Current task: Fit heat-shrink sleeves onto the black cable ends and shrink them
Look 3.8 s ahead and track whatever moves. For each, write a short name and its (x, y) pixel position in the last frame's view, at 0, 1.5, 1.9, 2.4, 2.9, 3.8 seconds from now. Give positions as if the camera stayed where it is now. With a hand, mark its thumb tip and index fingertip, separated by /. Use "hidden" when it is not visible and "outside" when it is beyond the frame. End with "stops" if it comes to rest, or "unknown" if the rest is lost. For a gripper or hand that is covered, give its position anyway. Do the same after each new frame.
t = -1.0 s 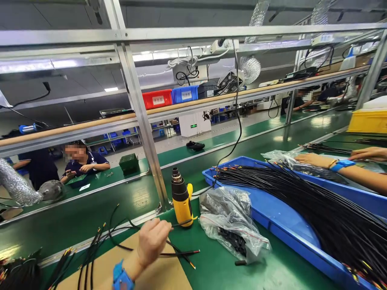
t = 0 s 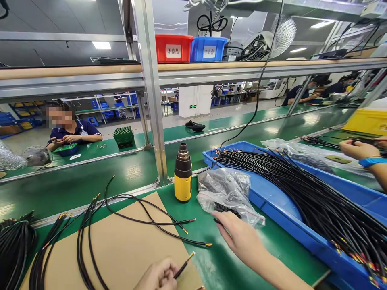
black cable with stripped ends: hidden (97, 280) (101, 277) (112, 255) (151, 207) (150, 206)
short black heat-shrink sleeve: (217, 221) (163, 202) (157, 211) (158, 202) (161, 201) (161, 200)
right hand: (221, 224)/(213, 220) (165, 196)/(170, 197) (159, 203)/(165, 207) (160, 198)/(162, 200) (158, 202)/(159, 200) (162, 203)/(158, 202)

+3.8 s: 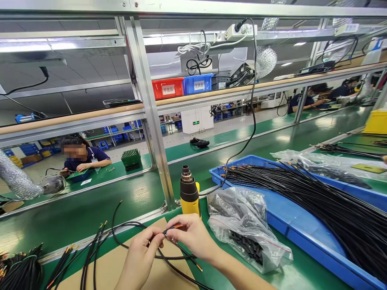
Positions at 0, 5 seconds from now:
black cable with stripped ends: (157, 237) (143, 216)
short black heat-shrink sleeve: (166, 231) (196, 182)
left hand: (163, 233)/(166, 241) (182, 195)/(184, 197)
right hand: (168, 234)/(164, 232) outside

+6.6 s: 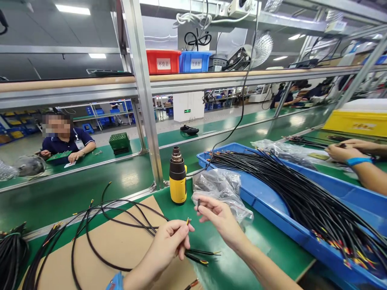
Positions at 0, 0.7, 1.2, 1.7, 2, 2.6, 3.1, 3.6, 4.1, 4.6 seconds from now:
black cable with stripped ends: (115, 267) (115, 266) (113, 271) (109, 275) (104, 274) (98, 261) (95, 253) (94, 255) (139, 216) (133, 167)
short black heat-shrink sleeve: (198, 206) (189, 210) (190, 211) (174, 221) (165, 218) (160, 212) (160, 213) (160, 217) (166, 199) (170, 144)
left hand: (191, 224)/(195, 234) (188, 221)/(188, 239) (183, 226)/(186, 227) (169, 229)/(167, 236) (162, 224)/(162, 230) (159, 214)/(155, 222) (158, 215)/(155, 222) (157, 214)/(155, 224) (151, 209)/(150, 211) (159, 151)/(159, 153)
right hand: (199, 206)/(194, 199) (188, 211)/(186, 204) (187, 215)/(186, 210) (172, 213)/(179, 216) (164, 213)/(171, 215) (157, 217)/(159, 213) (159, 220)/(157, 214) (159, 221)/(156, 218) (166, 204)/(163, 195) (198, 164)/(198, 155)

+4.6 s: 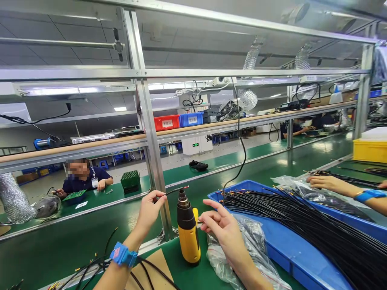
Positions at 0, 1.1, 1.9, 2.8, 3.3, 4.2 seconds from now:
black cable with stripped ends: (142, 211) (143, 209) (135, 212) (136, 212) (137, 219) (137, 216)
short black heat-shrink sleeve: (177, 189) (178, 187) (178, 185) (180, 182) (178, 185) (178, 186)
left hand: (167, 196)/(166, 197) (168, 193)/(167, 194) (166, 189)/(166, 197) (172, 186)/(171, 195) (170, 192)/(171, 197) (166, 193)/(168, 198)
right hand: (203, 213)/(204, 202) (204, 213)/(201, 212) (202, 215)/(200, 214) (201, 216)/(199, 215) (200, 217)/(198, 216) (248, 274)/(232, 258)

